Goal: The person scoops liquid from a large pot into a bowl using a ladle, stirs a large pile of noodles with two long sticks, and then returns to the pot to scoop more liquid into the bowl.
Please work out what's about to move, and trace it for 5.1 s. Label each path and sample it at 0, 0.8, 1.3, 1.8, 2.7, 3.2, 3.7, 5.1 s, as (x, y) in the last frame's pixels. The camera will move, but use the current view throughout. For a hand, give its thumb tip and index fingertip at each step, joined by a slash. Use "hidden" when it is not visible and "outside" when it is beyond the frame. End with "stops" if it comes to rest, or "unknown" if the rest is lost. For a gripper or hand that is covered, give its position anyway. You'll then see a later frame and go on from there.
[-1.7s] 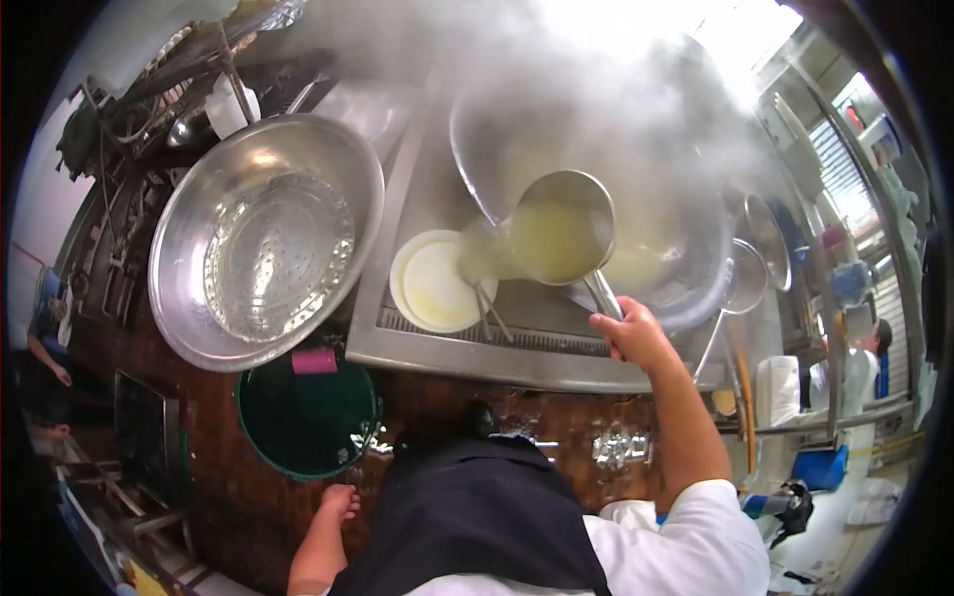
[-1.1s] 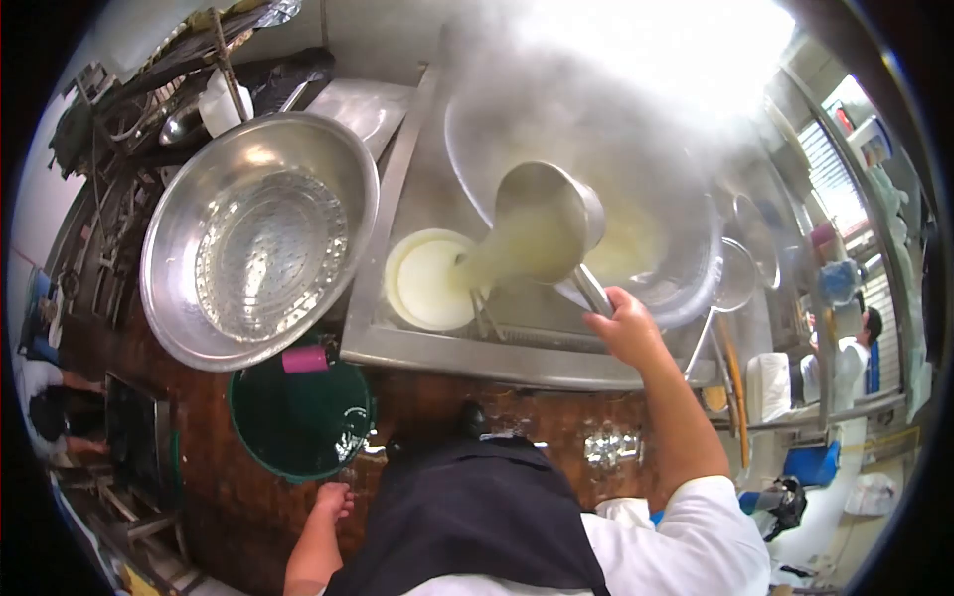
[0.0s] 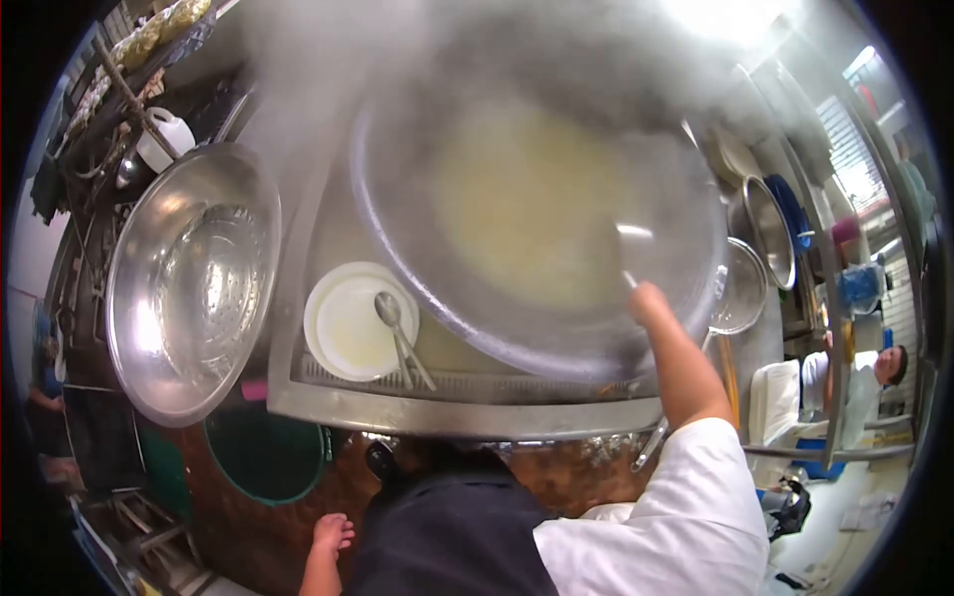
large steel ladle: (626, 250) (471, 265) (456, 287) (445, 286) (676, 233) (551, 255) (496, 271) (454, 310)
left hand: (342, 515)/(346, 515) (315, 515)/(319, 514) (315, 522)/(319, 523) (315, 517)/(319, 517) (324, 516)/(327, 514) (336, 515)/(339, 513) (317, 519)/(320, 518) (317, 513)/(321, 515)
right hand: (635, 298)/(638, 296) (515, 368)/(521, 359) (505, 399)/(518, 380) (496, 396)/(520, 377) (674, 281)/(680, 276) (581, 308)/(588, 311) (538, 367)/(543, 361) (475, 437)/(487, 408)

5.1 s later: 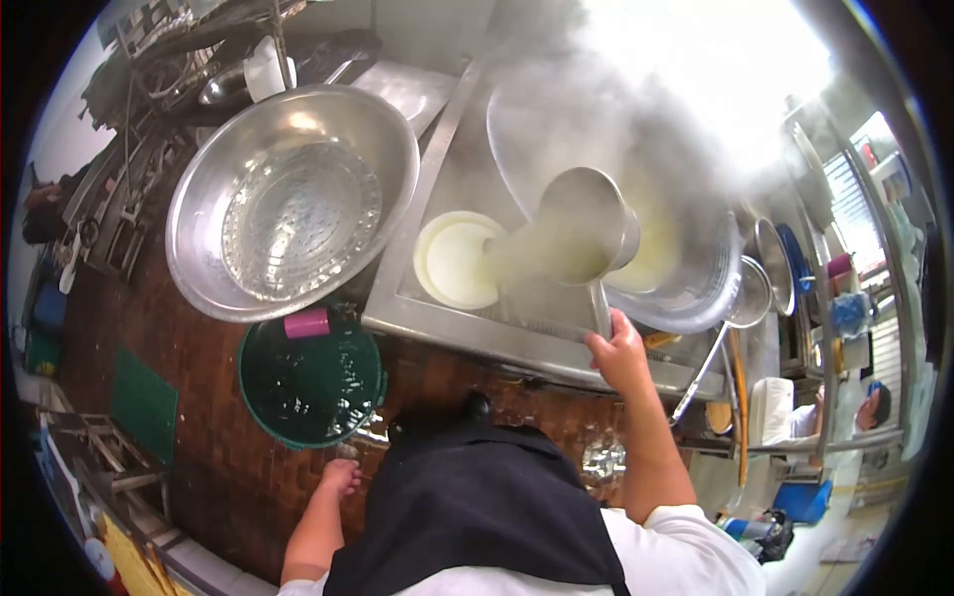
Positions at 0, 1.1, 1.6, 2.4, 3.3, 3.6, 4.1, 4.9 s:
large steel ladle: (589, 232) (562, 213) (620, 180) (614, 219) (482, 150) (403, 163) (389, 163) (409, 155)
left hand: (356, 459)/(358, 462) (564, 336)/(576, 346) (617, 237)/(612, 239) (590, 243)/(585, 245) (425, 225)/(425, 214) (349, 244)/(352, 230) (333, 241)/(335, 226) (356, 231)/(354, 216)
right hand: (591, 333)/(596, 315) (575, 311)/(590, 281) (652, 305)/(659, 278) (708, 378)/(708, 367) (670, 358)/(671, 340) (649, 361)/(651, 342) (644, 371)/(647, 352) (644, 376)/(647, 357)

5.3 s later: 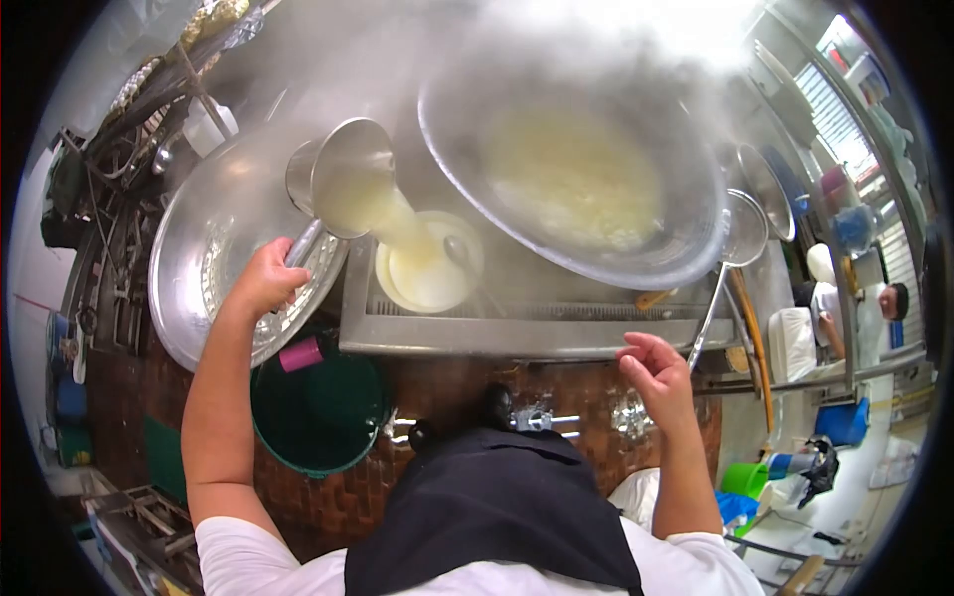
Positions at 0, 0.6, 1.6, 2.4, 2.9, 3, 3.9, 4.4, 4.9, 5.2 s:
large steel ladle: (341, 185) (375, 136) (578, 171) (415, 173) (315, 217) (311, 219) (319, 199) (335, 186) stops
left hand: (307, 272)/(304, 257) (327, 229)/(319, 217) (554, 195)/(553, 197) (362, 277)/(370, 254) (279, 308)/(281, 292) (276, 306)/(278, 293) (283, 285)/(282, 273) (301, 270)/(299, 253) (306, 273)/(303, 248) (310, 282)/(304, 259)
right hand: (626, 358)/(629, 336) (629, 353)/(632, 332) (698, 344)/(700, 334) (643, 343)/(645, 323) (619, 359)/(623, 337) (618, 362)/(622, 339) (617, 358)/(621, 336) (617, 360)/(620, 339) (609, 362)/(612, 341) (587, 358)/(589, 338)

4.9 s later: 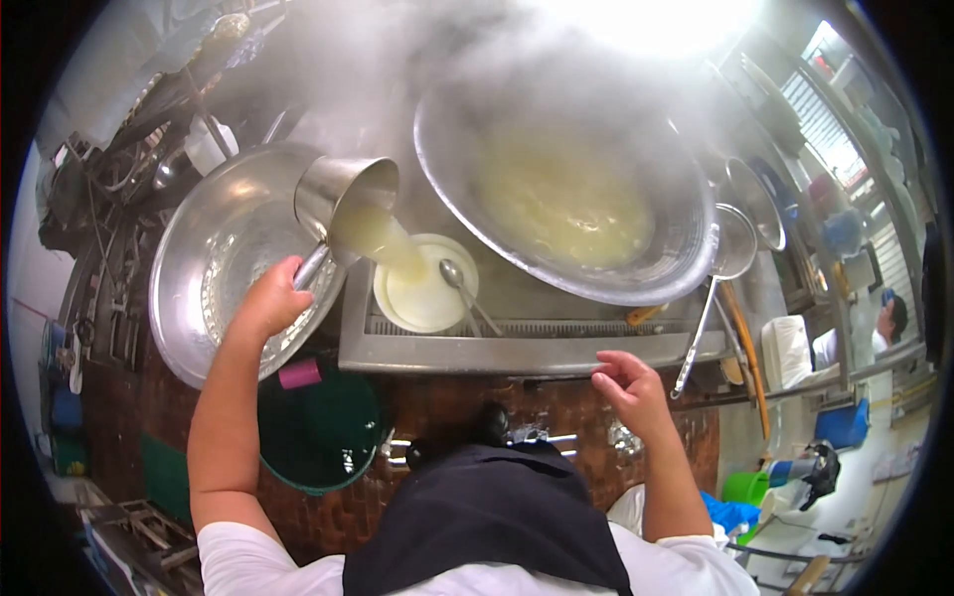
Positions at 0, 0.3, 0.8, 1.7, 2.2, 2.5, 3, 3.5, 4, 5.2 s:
large steel ladle: (344, 209) (340, 210) (551, 225) (590, 226) (562, 228) (546, 227) (535, 230) (524, 233) (504, 225) (585, 212)
left hand: (307, 292)/(304, 268) (311, 301)/(305, 279) (562, 361)/(540, 319) (406, 516)/(406, 522) (378, 484)/(376, 487) (372, 492)/(373, 497) (357, 489)/(357, 492) (323, 478)/(325, 482) (335, 481)/(337, 486) (336, 363)/(324, 352)
right hand: (599, 375)/(602, 355) (578, 372)/(580, 352) (536, 324)/(525, 320) (613, 265)/(620, 270) (607, 291)/(602, 281) (590, 302)/(583, 283) (577, 308)/(576, 291) (574, 312)/(572, 289) (567, 301)/(562, 266) (606, 258)/(611, 258)

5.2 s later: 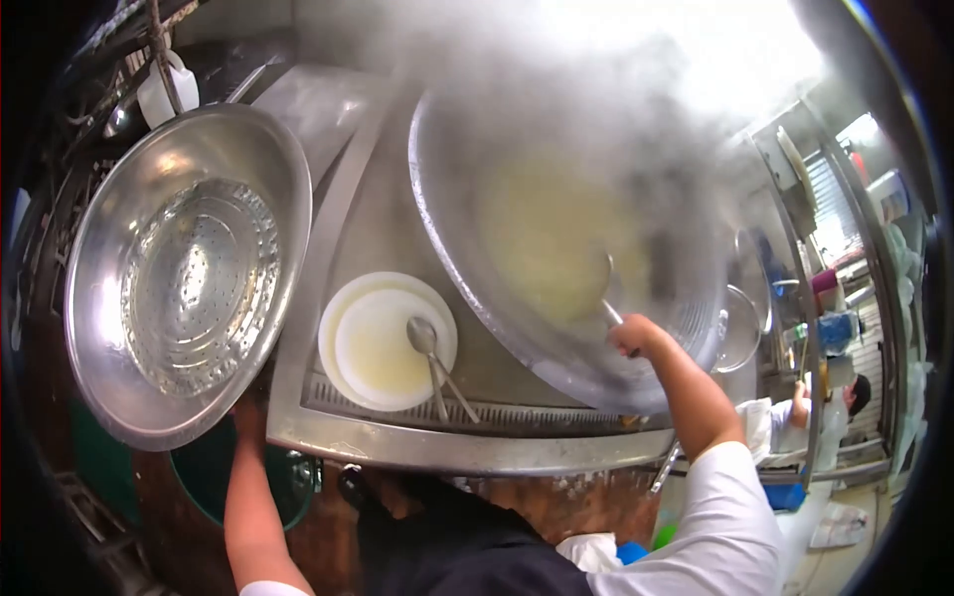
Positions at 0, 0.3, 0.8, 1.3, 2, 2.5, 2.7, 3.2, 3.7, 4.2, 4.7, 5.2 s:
large steel ladle: (599, 277) (565, 285) (570, 309) (564, 321) (559, 329) (531, 286) (568, 266) (668, 270) (584, 288) (576, 304) (566, 317) (561, 327)
left hand: (269, 397)/(256, 382) (297, 536)/(285, 523) (296, 540)/(298, 540) (287, 560)/(288, 563) (284, 542)/(286, 542) (292, 551)/(292, 553) (295, 543)/(294, 545) (329, 548)/(327, 547) (328, 542)/(327, 542) (303, 537)/(304, 538) (296, 556)/(296, 559) (293, 542)/(293, 544)
right hand: (612, 337)/(616, 338) (598, 359)/(597, 353) (598, 421)/(602, 411) (584, 436)/(594, 424) (579, 453)/(594, 430) (586, 411)/(603, 378) (602, 365)/(604, 351) (669, 308)/(669, 308) (613, 346)/(619, 345) (613, 405)/(614, 399) (602, 431)/(607, 413) (606, 445)/(614, 420)

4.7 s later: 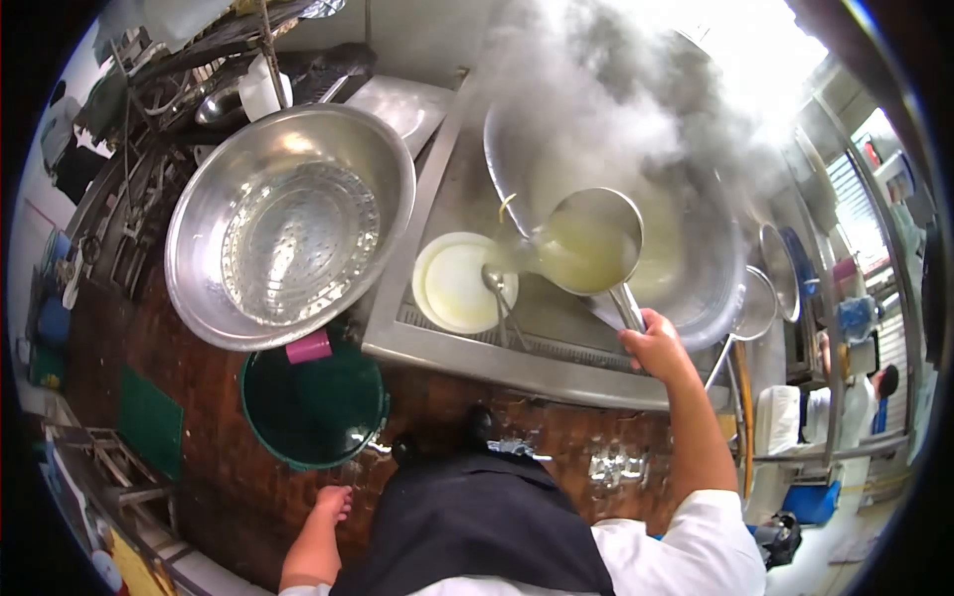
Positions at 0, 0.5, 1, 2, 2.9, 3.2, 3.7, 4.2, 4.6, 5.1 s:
large steel ladle: (593, 247) (590, 251) (580, 249) (555, 181) (624, 238) (601, 240) (597, 243) (595, 245) (589, 247) (583, 248)
left hand: (350, 486)/(350, 489) (351, 469)/(351, 473) (348, 480)/(348, 486) (354, 488)/(352, 492) (396, 471)/(395, 472) (385, 467)/(384, 476) (360, 470)/(361, 478) (347, 476)/(348, 480) (344, 480)/(346, 485) (342, 487)/(343, 492)
right hand: (623, 331)/(627, 323) (625, 338)/(632, 326) (628, 335)/(635, 315) (625, 260)/(630, 239) (647, 286)/(650, 289) (629, 294)/(632, 293) (628, 320)/(628, 311) (623, 330)/(628, 319) stops

